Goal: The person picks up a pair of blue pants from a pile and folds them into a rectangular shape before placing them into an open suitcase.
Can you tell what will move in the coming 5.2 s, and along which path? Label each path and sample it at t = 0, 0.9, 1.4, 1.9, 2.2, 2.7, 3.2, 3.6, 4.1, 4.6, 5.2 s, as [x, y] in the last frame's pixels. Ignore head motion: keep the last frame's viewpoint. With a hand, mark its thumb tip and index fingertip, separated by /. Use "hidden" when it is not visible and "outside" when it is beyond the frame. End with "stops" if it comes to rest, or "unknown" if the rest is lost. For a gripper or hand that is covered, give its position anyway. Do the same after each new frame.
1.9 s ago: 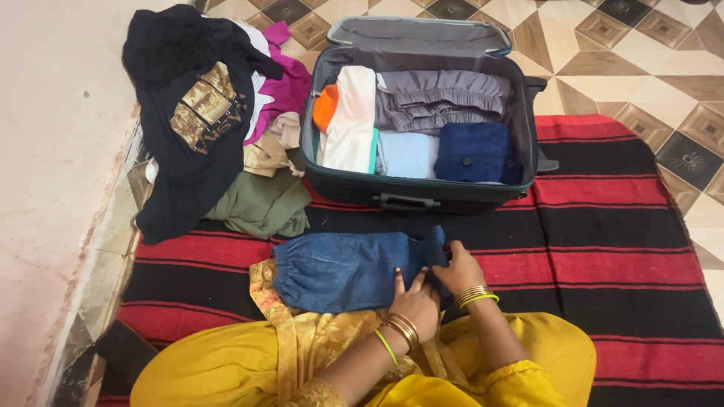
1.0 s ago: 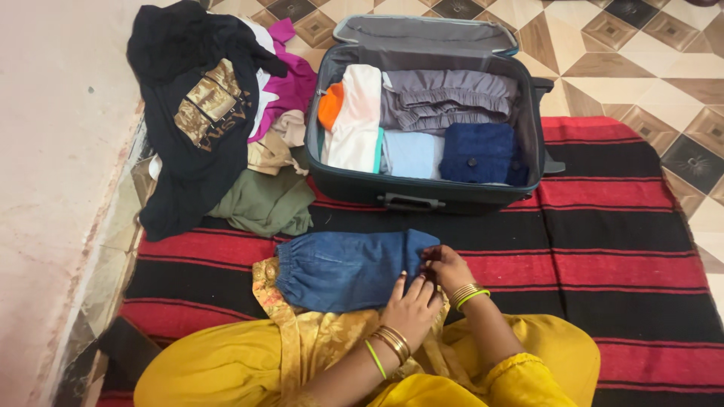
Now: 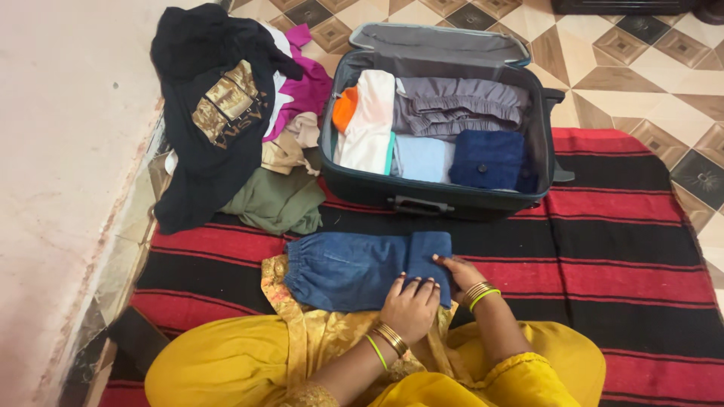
blue denim pants: [368, 270] [394, 272] [396, 274] [391, 274] [388, 272] [369, 271] [372, 271] [374, 270] [374, 269] [376, 273] [377, 275]
left hand: [434, 302]/[435, 286] [428, 318]/[419, 271] [384, 266]/[370, 251] [422, 316]/[425, 281] [424, 321]/[423, 299] [392, 289]/[389, 280] [395, 285]/[388, 274] [397, 283]/[396, 273] [410, 289]/[397, 273] [417, 308]/[402, 297] [411, 310]/[411, 313]
right hand: [435, 257]/[432, 257] [462, 264]/[478, 264] [458, 265]/[478, 256] [448, 264]/[470, 252] [438, 261]/[462, 246] [397, 269]/[414, 254] [414, 269]/[428, 262] [418, 258]/[418, 262] [413, 260]/[416, 262] [411, 267]/[419, 265] [414, 262]/[417, 262]

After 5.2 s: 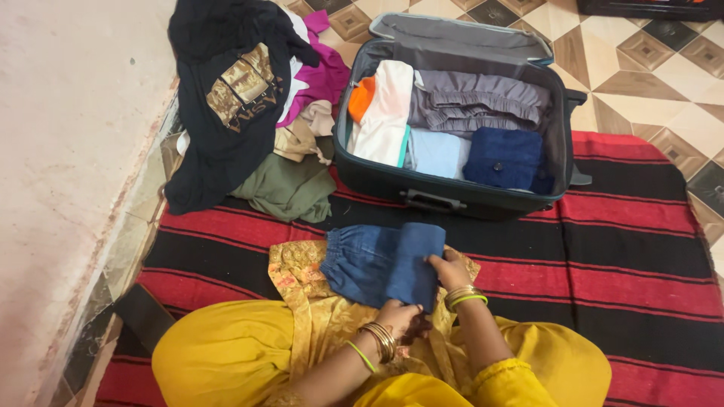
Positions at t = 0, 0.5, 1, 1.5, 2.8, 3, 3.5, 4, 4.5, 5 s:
blue denim pants: [388, 266] [383, 263] [422, 276] [438, 282] [407, 260] [404, 262] [403, 269] [394, 272] [386, 268] [399, 272]
left hand: [421, 303]/[420, 306] [363, 272]/[347, 279] [364, 252]/[352, 246] [452, 317]/[446, 277] [434, 310]/[409, 275] [411, 305]/[409, 284] [399, 290]/[387, 284] [390, 296]/[366, 282] [386, 297]/[367, 278] [350, 258]/[355, 251]
right hand: [427, 255]/[430, 256] [406, 248]/[419, 243] [463, 265]/[479, 261] [476, 276]/[485, 266] [394, 266]/[415, 254] [398, 269]/[411, 257] [415, 266]/[431, 251] [398, 264]/[420, 260] [381, 272]/[405, 247] [414, 289]/[407, 244]

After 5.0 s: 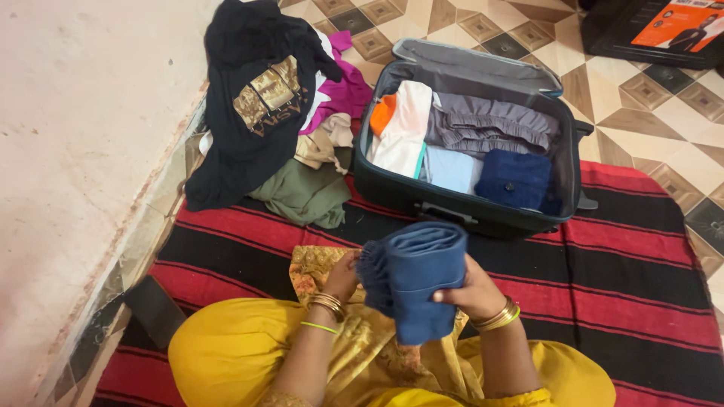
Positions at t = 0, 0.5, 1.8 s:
blue denim pants: [421, 279] [426, 298] [483, 153]
left hand: [366, 265]/[370, 259] [407, 284]/[403, 267] [439, 147]/[439, 154]
right hand: [436, 296]/[429, 253] [429, 293]/[438, 271] [509, 163]/[522, 138]

